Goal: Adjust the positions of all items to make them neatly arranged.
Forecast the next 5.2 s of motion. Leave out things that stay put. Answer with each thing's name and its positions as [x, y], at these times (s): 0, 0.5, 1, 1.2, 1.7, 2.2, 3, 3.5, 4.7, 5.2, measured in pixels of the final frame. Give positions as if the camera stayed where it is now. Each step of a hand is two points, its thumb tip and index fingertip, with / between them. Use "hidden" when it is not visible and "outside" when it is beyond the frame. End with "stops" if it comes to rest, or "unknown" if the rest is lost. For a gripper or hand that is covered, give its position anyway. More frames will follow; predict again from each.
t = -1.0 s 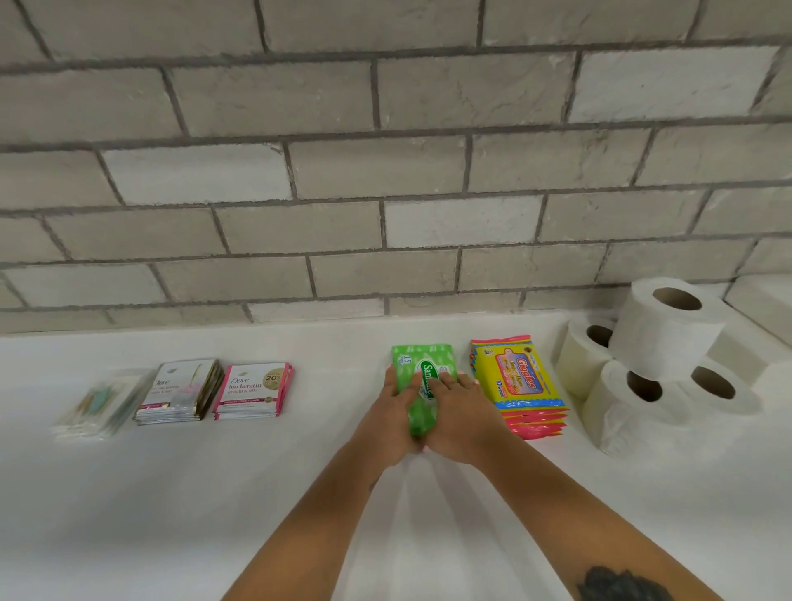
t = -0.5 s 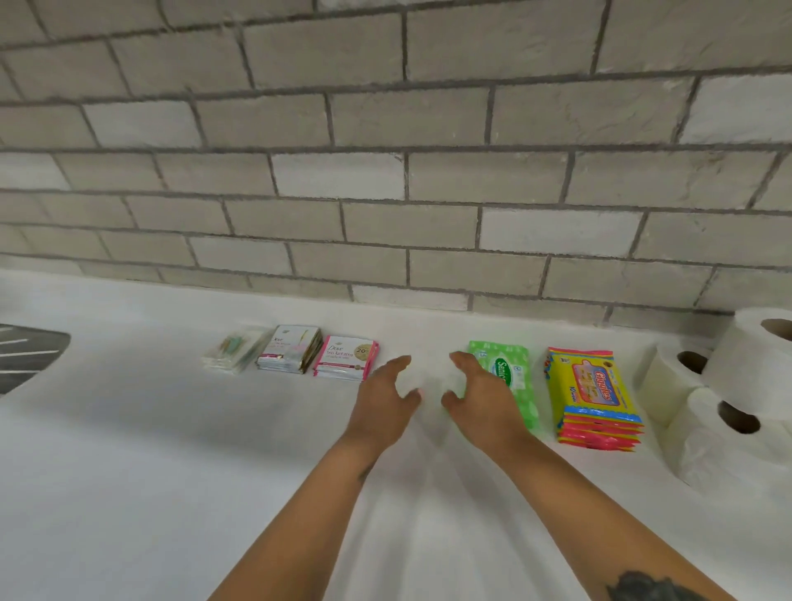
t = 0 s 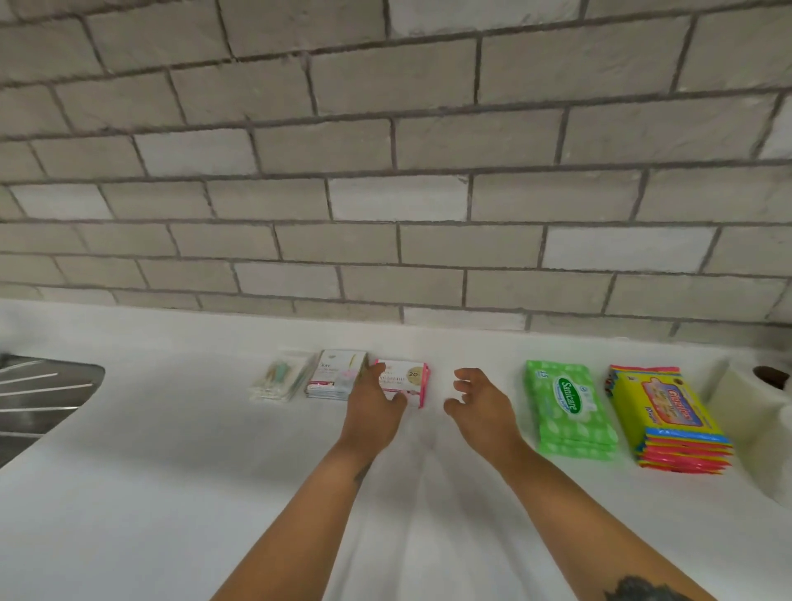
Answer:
pink-edged Dove sachet stack: [401, 380] [396, 377] [401, 378] [401, 379] [406, 391] [449, 412] [466, 416] [471, 389] stops
left hand: [397, 394]/[392, 369] [374, 378]/[376, 362] [391, 384]/[385, 367] [392, 383]/[382, 365] [388, 393]/[387, 382] [432, 424]/[430, 401] [465, 436]/[458, 388] [466, 408]/[463, 370] [330, 358]/[323, 339] [327, 368]/[324, 353]
right hand: [445, 401]/[453, 372] [413, 393]/[433, 373] [407, 393]/[415, 377] [402, 393]/[409, 379] [421, 411]/[414, 390] [457, 443]/[461, 412] [477, 435]/[469, 395] [487, 408]/[478, 378] [371, 377]/[389, 357] [338, 380]/[349, 364]

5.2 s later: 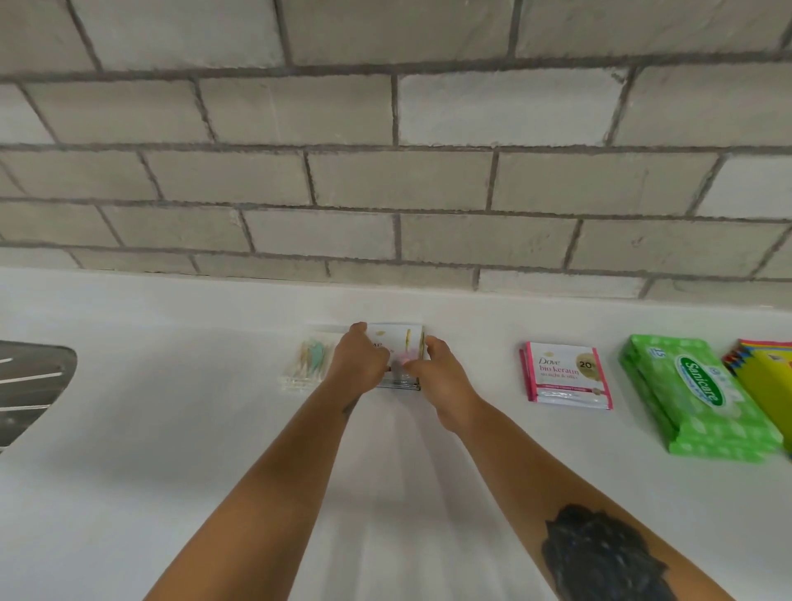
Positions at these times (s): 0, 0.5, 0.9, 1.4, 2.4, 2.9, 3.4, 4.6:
gold-edged Dove sachet stack: [392, 354] [398, 362] [422, 384] [469, 386] [474, 365] stops
clear pack of cotton swabs: [309, 362] [309, 362] [309, 362] [309, 362] [309, 362] [309, 362] hidden [357, 381]
left hand: [379, 351]/[368, 331] [384, 362]/[377, 353] [406, 387]/[403, 376] [450, 393]/[433, 367] [466, 397]/[460, 336] [470, 397]/[457, 332] [347, 333]/[346, 307] [338, 373]/[328, 363]
right hand: [399, 368]/[406, 345] [407, 369]/[406, 352] [435, 393]/[431, 376] [476, 414]/[481, 368] [485, 389]/[471, 351] [482, 388]/[473, 348] [393, 367]/[396, 338] [350, 405]/[370, 366]

